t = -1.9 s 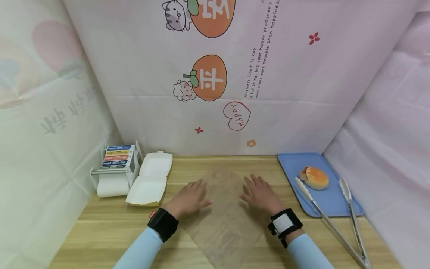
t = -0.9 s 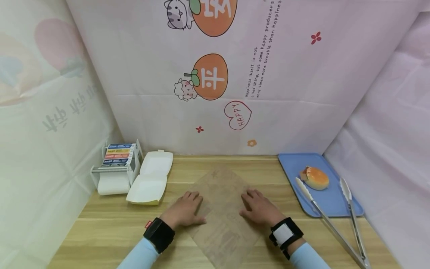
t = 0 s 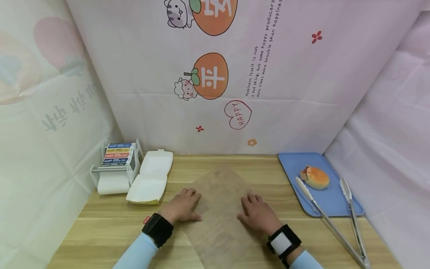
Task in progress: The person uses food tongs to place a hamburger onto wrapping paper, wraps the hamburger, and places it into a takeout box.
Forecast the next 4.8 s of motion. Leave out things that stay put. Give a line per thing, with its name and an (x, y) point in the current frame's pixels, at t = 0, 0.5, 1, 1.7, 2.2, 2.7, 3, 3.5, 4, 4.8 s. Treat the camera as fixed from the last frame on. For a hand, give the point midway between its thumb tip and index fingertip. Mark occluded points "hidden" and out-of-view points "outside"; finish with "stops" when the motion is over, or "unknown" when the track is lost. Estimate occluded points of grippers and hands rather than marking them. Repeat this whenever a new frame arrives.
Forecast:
translucent brown wrapping paper: (221, 215) (218, 217) (215, 218) (210, 218) (210, 219) (215, 216) stops
blue plastic tray: (319, 184) (319, 184) (319, 184) (319, 184) (319, 184) (319, 184) (319, 184) (316, 183) (302, 185) (302, 186)
metal tongs with white tips: (339, 220) (339, 220) (339, 220) (339, 220) (339, 220) (339, 220) (339, 220) (339, 220) (325, 225) (324, 228)
hamburger: (316, 178) (316, 178) (316, 178) (316, 178) (316, 178) (316, 178) (316, 178) (316, 178) (301, 180) (300, 182)
left hand: (206, 207) (202, 204) (198, 201) (196, 196) (196, 198) (194, 215) (195, 218) stops
right hand: (244, 207) (243, 213) (241, 224) (236, 232) (236, 233) (264, 212) (305, 210) (306, 208) (293, 213) (291, 216)

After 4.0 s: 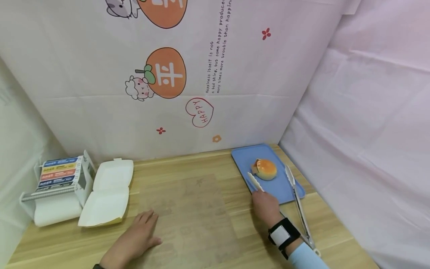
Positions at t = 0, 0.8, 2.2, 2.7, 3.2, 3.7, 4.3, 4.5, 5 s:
metal tongs with white tips: (289, 208) (288, 210) (288, 209) (288, 209) (288, 210) (287, 207) (291, 203) (291, 201) (293, 195)
right hand: (261, 201) (260, 205) (289, 200) (294, 214) (294, 217) (295, 212) (301, 207) (301, 205) (301, 200)

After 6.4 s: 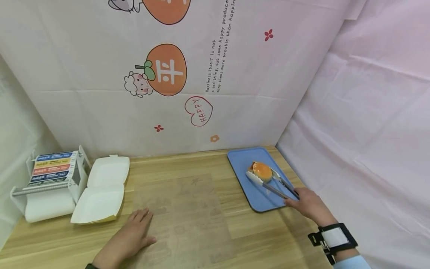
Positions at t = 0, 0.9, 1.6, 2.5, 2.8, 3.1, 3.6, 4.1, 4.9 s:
metal tongs with white tips: (287, 194) (287, 191) (262, 196) (224, 218) (220, 221) (217, 222) (216, 222) (216, 221) (239, 199)
hamburger: (261, 173) (259, 167) (229, 171) (187, 200) (182, 205) (180, 207) stops
right hand: (292, 202) (291, 198) (267, 200) (233, 222) (228, 224) (226, 224) (224, 226) (226, 224) (248, 202)

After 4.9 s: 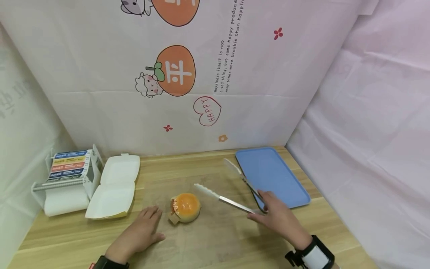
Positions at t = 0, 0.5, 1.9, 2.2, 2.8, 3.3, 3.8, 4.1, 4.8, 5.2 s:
metal tongs with white tips: (247, 200) (270, 188) (284, 191) (285, 191) (284, 190) (288, 194) stops
right hand: (256, 203) (278, 193) (292, 197) (292, 197) (293, 197) (277, 193) (227, 213) (223, 213) (215, 209) (215, 210)

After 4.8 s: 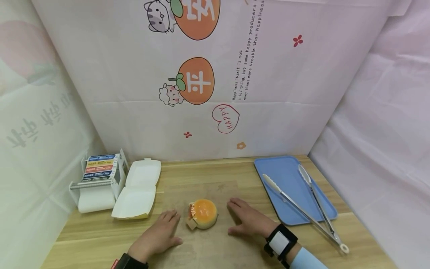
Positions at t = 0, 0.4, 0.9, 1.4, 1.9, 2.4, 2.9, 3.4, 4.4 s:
translucent brown wrapping paper: (206, 222) (206, 222) (205, 223) (207, 221) (209, 220) (211, 220) (214, 220) stops
hamburger: (204, 214) (204, 214) (204, 214) (208, 210) (209, 207) (211, 207) (214, 207) stops
right hand: (232, 217) (231, 217) (232, 219) (234, 222) (236, 227) (237, 235) (239, 239) stops

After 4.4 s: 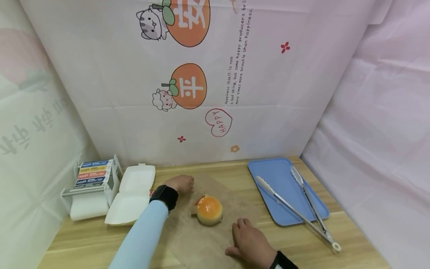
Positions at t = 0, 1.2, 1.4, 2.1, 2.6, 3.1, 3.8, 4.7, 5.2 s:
left hand: (197, 185) (206, 175) (207, 174) (207, 176) (207, 177) (211, 173) (209, 170) (214, 176) (216, 193)

